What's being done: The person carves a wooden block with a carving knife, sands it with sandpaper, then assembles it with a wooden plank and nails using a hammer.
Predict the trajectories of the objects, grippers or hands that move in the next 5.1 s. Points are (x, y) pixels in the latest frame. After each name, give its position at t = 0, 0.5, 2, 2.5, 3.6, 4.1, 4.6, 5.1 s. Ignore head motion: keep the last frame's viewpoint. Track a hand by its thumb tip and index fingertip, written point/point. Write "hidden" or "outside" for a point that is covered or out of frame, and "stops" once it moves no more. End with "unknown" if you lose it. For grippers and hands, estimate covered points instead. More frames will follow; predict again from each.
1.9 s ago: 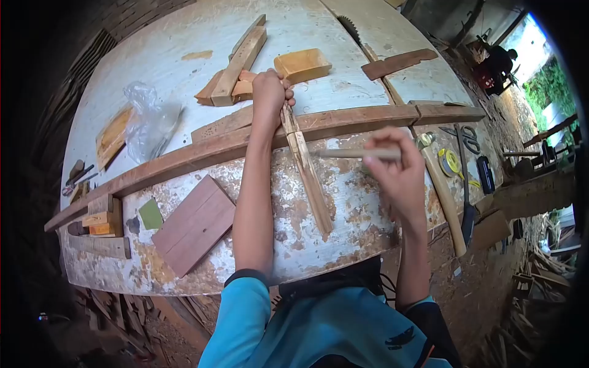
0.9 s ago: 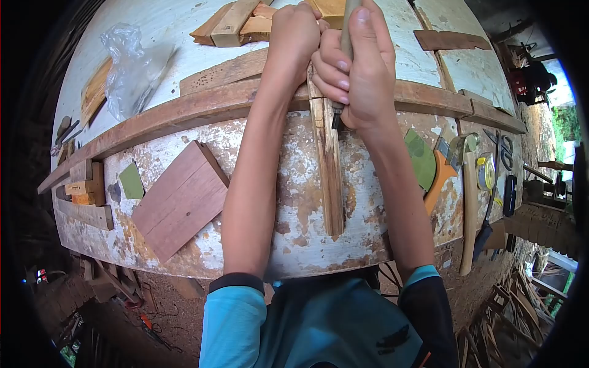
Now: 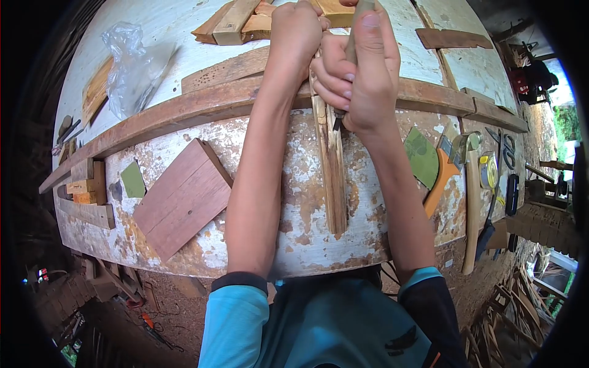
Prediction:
rough wooden stick: (329, 138) (329, 141) (331, 127) (331, 124) (330, 120) (333, 114) (328, 104) (327, 102)
carving knife: (350, 60) (351, 67) (404, 104) (356, 134) (412, 144) (364, 163) (359, 165) (348, 148)
left hand: (305, 5)/(322, 23) (307, 3)/(323, 19) (298, 3)/(306, 9) outside/(310, 7) outside/(303, 5) outside/(295, 3) outside/(290, 5) outside/(288, 2)
right hand: (372, 10)/outside (375, 11)/(337, 3) (435, 74)/(402, 100) (347, 152)/(354, 129) (402, 134)/(392, 143) (386, 191)/(378, 168) (371, 202)/(373, 171) (358, 194)/(364, 158)

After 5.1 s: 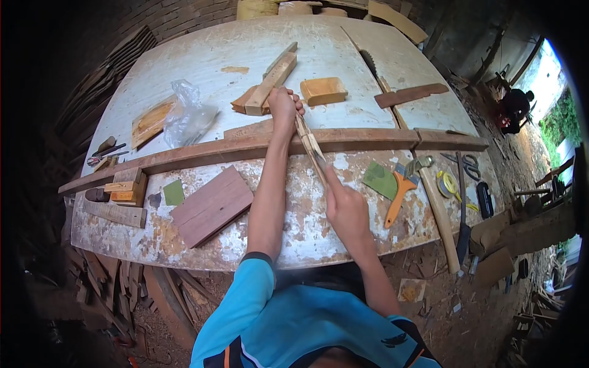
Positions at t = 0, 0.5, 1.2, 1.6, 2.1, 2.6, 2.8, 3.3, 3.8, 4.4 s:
rough wooden stick: (312, 150) (310, 150) (324, 117) (321, 114) (316, 120) (325, 127) (331, 124) (325, 107) (334, 105) (355, 110)
carving knife: (322, 167) (375, 177) (335, 186) stops
maroon sandpaper with green back: (380, 180) (380, 180) (374, 151) (322, 113) (319, 133) (323, 140) (324, 129) (327, 123) (341, 113) (323, 141)
left hand: (285, 87)/(289, 90) (279, 70)/(287, 79) (297, 30)/(315, 52) (281, 33)/(306, 65) (269, 30)/(292, 58) (279, 36)/(304, 61) (291, 38)/(314, 64) (289, 38)/(305, 77) (302, 33)/(311, 44) (337, 61)/(338, 84)
right hand: (329, 190)/(329, 167) (380, 196)/(386, 176) (377, 143)/(379, 115) (324, 130)/(321, 84) (308, 156)/(318, 104) (312, 163)/(317, 105) (310, 153)/(321, 96) (319, 163)/(300, 101) (345, 161)/(322, 81) (306, 162)/(298, 125)

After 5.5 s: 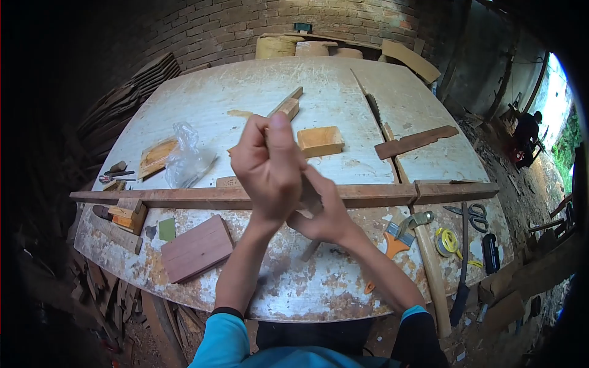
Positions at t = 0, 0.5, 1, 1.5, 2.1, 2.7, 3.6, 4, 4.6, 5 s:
rough wooden stick: (304, 195) (303, 210) (308, 167) (299, 161) hidden hidden (417, 157) (424, 154) (420, 152) (418, 142)
maroon sandpaper with green back: (311, 196) (318, 204) (326, 201) (336, 197) (332, 209) (375, 176) (430, 129) (435, 130) (440, 145) (444, 131)
left hand: (277, 113)/(288, 144) (292, 117)/(299, 147) (331, 145)/(321, 168) (314, 138)/(310, 159) (316, 143)/(314, 165) (309, 146)/(309, 165) (358, 192)/(350, 171) (372, 190)/(372, 169) (380, 195)/(370, 191) (387, 201)/(370, 200)
right hand: (286, 208)/(284, 171) (294, 215)/(294, 194) (292, 203)/(294, 188) (300, 208)/(295, 185) (290, 213)/(297, 194) (289, 213)/(297, 190) (439, 123)/(425, 108) (441, 122)/(435, 109) (473, 132)/(443, 106) (484, 181)/(440, 123)

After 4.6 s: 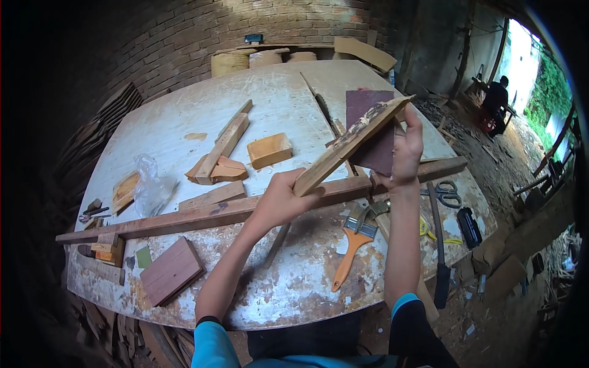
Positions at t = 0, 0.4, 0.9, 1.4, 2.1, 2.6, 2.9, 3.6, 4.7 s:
rough wooden stick: (352, 143) (349, 132) (352, 142) (353, 168) (347, 141) (389, 182) (366, 159) (370, 177) (361, 191)
maroon sandpaper with green back: (371, 131) (367, 115) (375, 125) (375, 137) (344, 122) (388, 164) (341, 141) (408, 169) (390, 168)
left hand: (321, 193)/(312, 190) (326, 198)/(308, 200) (328, 205)/(316, 211) (346, 221)/(329, 224) (306, 182)/(298, 178) (335, 264)/(333, 255) (330, 243)/(327, 247) (317, 258)/(328, 263) (324, 271)/(330, 269)
right hand: (406, 108)/(368, 90) (424, 157)/(365, 108) (404, 139)/(360, 82) (399, 116)/(372, 114) (355, 110)/(350, 114) (432, 182)/(373, 151) (411, 123)/(378, 95) (431, 120)/(355, 104) (358, 186)/(365, 168)

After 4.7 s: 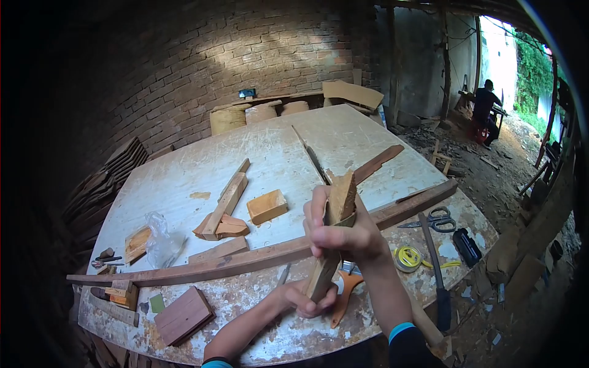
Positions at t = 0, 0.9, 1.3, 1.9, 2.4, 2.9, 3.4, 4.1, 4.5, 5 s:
rough wooden stick: (331, 239) (344, 240) (378, 289) (342, 262) (354, 285) (318, 233) (333, 259) (220, 201) (214, 249) (205, 262)
maroon sandpaper with green back: (341, 221) (350, 206) (364, 293) (343, 252) (370, 282) (328, 216) (310, 282) (275, 218) (265, 234) (244, 255)
left hand: (313, 308)/(321, 306) (318, 301)/(321, 296) (342, 346)/(347, 338) (321, 317)/(323, 314) (334, 320)/(344, 305) (307, 284)/(307, 277) (322, 301)/(325, 290) (220, 218)/(229, 206) (184, 232)/(219, 226) (159, 228)/(181, 228)
right hand: (313, 239)/(322, 224) (349, 235)/(344, 204) (386, 320)/(377, 294) (357, 288)/(339, 239) (360, 306)/(369, 269) (298, 218)/(314, 205) (297, 313)/(304, 282) (276, 214)/(257, 200) (276, 222)/(246, 218) (247, 278)/(230, 238)

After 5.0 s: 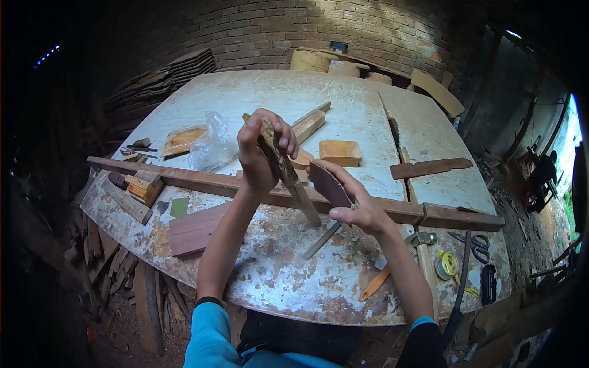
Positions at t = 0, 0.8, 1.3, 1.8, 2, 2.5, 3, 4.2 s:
rough wooden stick: (287, 175) (304, 184) (301, 189) (298, 193) (290, 188) (310, 190) (299, 182) (302, 192)
maroon sandpaper with green back: (330, 186) (322, 212) (321, 213) (324, 224) (313, 213) (317, 211) (332, 217) (334, 220)
left hand: (250, 114)/(275, 125) (296, 142)/(299, 153) (289, 154)/(305, 153) (280, 158)/(296, 147) (261, 121)/(275, 128) (294, 153)/(288, 145) (309, 158)/(291, 147) (299, 161)/(305, 164)
right hand: (329, 212)/(315, 163) (317, 223)/(314, 178) (319, 223)/(309, 194) (316, 227)/(308, 196) (304, 228)/(302, 189) (314, 222)/(305, 187) (318, 222)/(307, 181) (320, 222)/(311, 187)

